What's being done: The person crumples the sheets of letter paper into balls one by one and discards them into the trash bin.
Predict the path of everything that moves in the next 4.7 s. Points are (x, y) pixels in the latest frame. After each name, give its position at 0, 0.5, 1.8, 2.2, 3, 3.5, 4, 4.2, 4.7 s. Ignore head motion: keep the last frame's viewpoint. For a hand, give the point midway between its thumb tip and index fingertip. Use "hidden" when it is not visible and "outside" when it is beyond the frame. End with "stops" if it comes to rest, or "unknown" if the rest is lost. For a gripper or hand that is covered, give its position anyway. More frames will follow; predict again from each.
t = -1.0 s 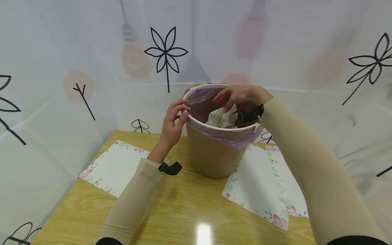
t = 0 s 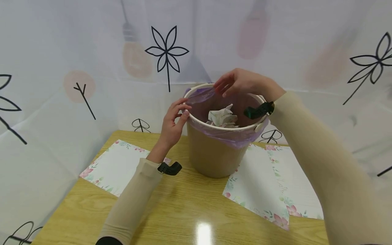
floral letter paper sheet: (118, 167) (118, 167) (118, 167) (133, 171) (143, 171) (151, 170) (157, 161) (162, 159) (175, 165)
left hand: (195, 110) (189, 107) (127, 150) (118, 160) (127, 166) (138, 167) (149, 156) (156, 157) (172, 164)
right hand: (225, 92) (223, 103) (198, 162) (190, 169) (183, 173) (178, 175) (177, 171) stops

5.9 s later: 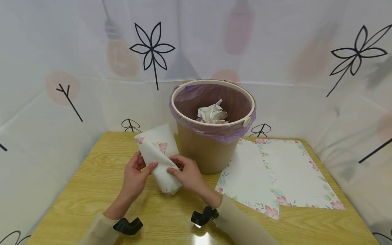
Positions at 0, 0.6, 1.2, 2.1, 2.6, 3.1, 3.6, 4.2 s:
floral letter paper sheet: (160, 158) (159, 162) (164, 170) (163, 172) (162, 174) (165, 175) (168, 176) (176, 169)
left hand: (158, 156) (155, 157) (156, 157) (158, 160) (159, 161) (164, 165) (166, 168) (176, 178)
right hand: (171, 165) (176, 159) (175, 169) (180, 160) (177, 165) (171, 172) (173, 167) (183, 160)

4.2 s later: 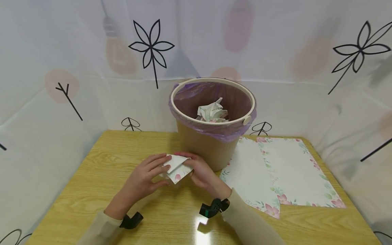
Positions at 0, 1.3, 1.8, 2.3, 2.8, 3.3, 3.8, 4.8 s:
floral letter paper sheet: (176, 168) (168, 166) (168, 164) (170, 163) (170, 169) (173, 166) (172, 171) (171, 171)
left hand: (176, 177) (163, 159) (162, 162) (165, 160) (171, 170) (175, 165) (169, 168) (176, 162)
right hand: (183, 159) (180, 162) (176, 163) (178, 159) (177, 166) (178, 162) (184, 167) (177, 173)

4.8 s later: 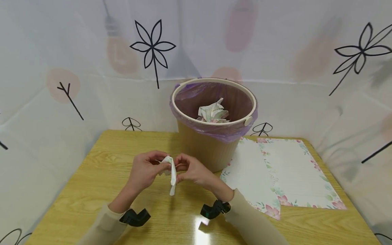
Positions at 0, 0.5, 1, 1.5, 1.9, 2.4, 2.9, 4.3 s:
floral letter paper sheet: (171, 171) (174, 174) (177, 167) (177, 166) (177, 169) (179, 172) (192, 173) (264, 139)
left hand: (177, 162) (180, 166) (183, 166) (183, 166) (180, 163) (183, 164) (177, 146) (186, 109)
right hand: (178, 174) (177, 178) (182, 173) (181, 172) (179, 165) (182, 164) (196, 165) (274, 133)

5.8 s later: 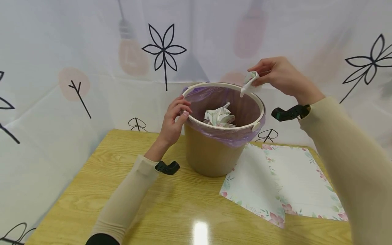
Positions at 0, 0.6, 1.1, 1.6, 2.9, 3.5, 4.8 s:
floral letter paper sheet: (249, 82) (225, 101) hidden hidden hidden hidden hidden
left hand: (194, 112) (195, 113) (194, 113) (194, 113) (190, 108) (184, 127) (237, 183)
right hand: (255, 79) (228, 97) (221, 114) (221, 109) (289, 113) (310, 146) unknown

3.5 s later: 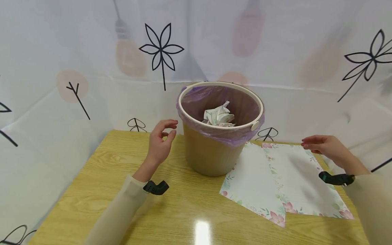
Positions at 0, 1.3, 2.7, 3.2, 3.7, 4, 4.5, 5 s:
floral letter paper sheet: (301, 178) hidden (277, 178) (277, 177) (279, 174) (276, 170) (276, 165) (277, 167)
left hand: (182, 126) (236, 182) (260, 183) (260, 184) (260, 184) (260, 178) (259, 172) (264, 169)

